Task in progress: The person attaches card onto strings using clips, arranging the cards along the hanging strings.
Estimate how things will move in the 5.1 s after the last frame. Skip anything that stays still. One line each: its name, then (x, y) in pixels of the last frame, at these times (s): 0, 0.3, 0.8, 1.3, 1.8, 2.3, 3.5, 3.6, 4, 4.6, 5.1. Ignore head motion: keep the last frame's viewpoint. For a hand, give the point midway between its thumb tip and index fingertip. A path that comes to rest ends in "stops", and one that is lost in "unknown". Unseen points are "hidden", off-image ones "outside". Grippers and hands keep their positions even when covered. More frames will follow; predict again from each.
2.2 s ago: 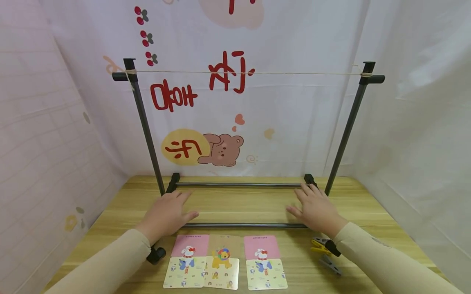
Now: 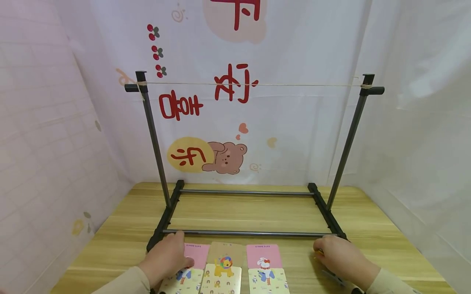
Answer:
pink and yellow cartoon cat card: (188, 270) (188, 271) (185, 272) (184, 272) (184, 272) (183, 267) (196, 219) (198, 215) (204, 208) (208, 193) (208, 186)
yellow clothespin: (319, 253) hidden hidden hidden hidden hidden hidden (312, 246) (311, 237) (286, 212) (263, 183)
left hand: (189, 255) (189, 255) (188, 257) (186, 256) (186, 255) (187, 250) (198, 200) (199, 196) (206, 192) (210, 178) (209, 171)
right hand: (317, 259) (316, 259) (317, 261) (318, 263) (319, 264) (318, 264) (311, 253) (310, 252) (306, 238) (284, 214) (262, 185)

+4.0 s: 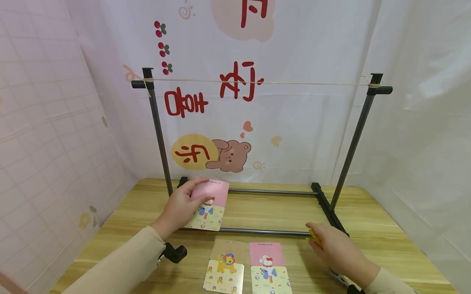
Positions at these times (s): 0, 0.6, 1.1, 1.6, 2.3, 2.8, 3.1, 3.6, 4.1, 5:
pink and yellow cartoon cat card: (208, 205) (212, 191) (212, 183) (211, 175) (208, 155) (205, 136) (206, 123) (204, 111) (205, 108) (203, 106)
yellow clothespin: (314, 237) (289, 211) (266, 182) (250, 162) (230, 132) (218, 109) (217, 95) (219, 80) stops
left hand: (210, 189) (214, 175) (213, 169) (212, 160) (208, 138) (203, 117) (203, 105) (201, 92) (202, 87) (202, 92)
right hand: (308, 238) (287, 213) (265, 183) (250, 163) (230, 133) (220, 109) (220, 94) (221, 78) stops

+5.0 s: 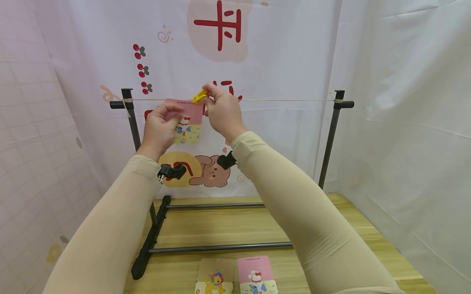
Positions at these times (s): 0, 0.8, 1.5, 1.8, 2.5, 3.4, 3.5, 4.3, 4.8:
pink and yellow cartoon cat card: (184, 122) (184, 121) (184, 121) (185, 123) (201, 133) (197, 133) stops
left hand: (183, 109) (183, 110) (182, 112) (182, 112) (183, 114) (183, 128) (183, 132) (200, 199) (206, 237)
right hand: (199, 93) (201, 91) (199, 95) (199, 97) (204, 104) (218, 121) (222, 126) (254, 191) (271, 231)

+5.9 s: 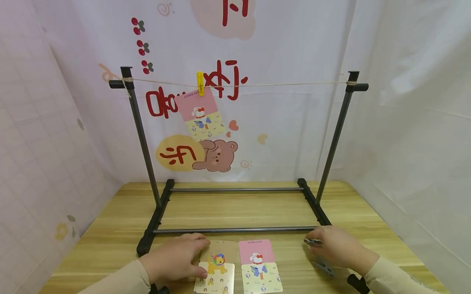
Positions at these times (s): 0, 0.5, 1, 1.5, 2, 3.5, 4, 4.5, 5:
tan and yellow cartoon lion card: (216, 268) (215, 268) (213, 270) (212, 271) (212, 271) (210, 264) (216, 247) (219, 221) (222, 209)
gray clothespin: (313, 242) (312, 243) (313, 243) (313, 243) (313, 243) (313, 245) (313, 247) (310, 239) (305, 234)
left hand: (210, 261) (210, 266) (209, 264) (207, 269) (206, 269) (209, 259) (213, 231) (219, 220) (216, 198)

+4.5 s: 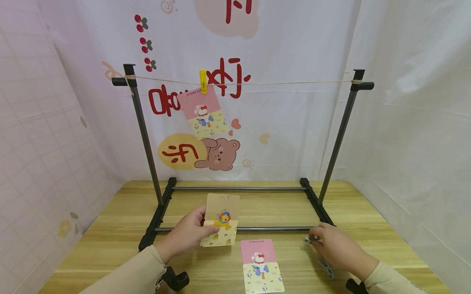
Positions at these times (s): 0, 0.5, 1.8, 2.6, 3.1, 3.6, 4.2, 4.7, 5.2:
tan and yellow cartoon lion card: (221, 220) (224, 208) (230, 180) (237, 164) (240, 155) (242, 144) (245, 132) (248, 129) (248, 117)
gray clothespin: (312, 239) (308, 235) (284, 189) (264, 160) (263, 147) (261, 134) (262, 117) (260, 109) (259, 97)
left hand: (221, 219) (217, 197) (227, 175) (235, 160) (238, 150) (241, 140) (243, 127) (246, 123) (246, 111)
right hand: (311, 245) (308, 241) (287, 192) (267, 160) (268, 147) (265, 134) (266, 116) (267, 108) (267, 95)

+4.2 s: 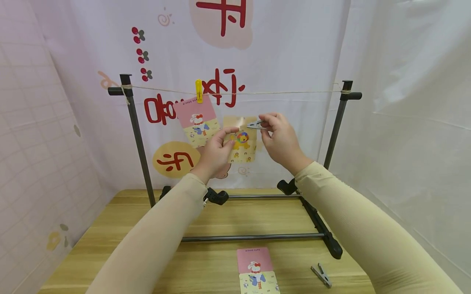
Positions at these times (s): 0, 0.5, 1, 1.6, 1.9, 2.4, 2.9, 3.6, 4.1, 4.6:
tan and yellow cartoon lion card: (240, 140) (243, 136) (243, 124) (241, 117) (240, 117) (241, 117) (240, 117) stops
gray clothespin: (256, 125) (255, 117) (253, 105) (254, 92) (253, 89) (252, 90) (252, 92) (251, 95) stops
left hand: (238, 134) (241, 131) (241, 119) (239, 113) (238, 113) (237, 114) (236, 115) (235, 118) stops
right hand: (261, 124) (261, 116) (261, 103) (260, 86) (260, 82) (258, 83) (258, 85) (256, 88) (256, 89) (253, 90)

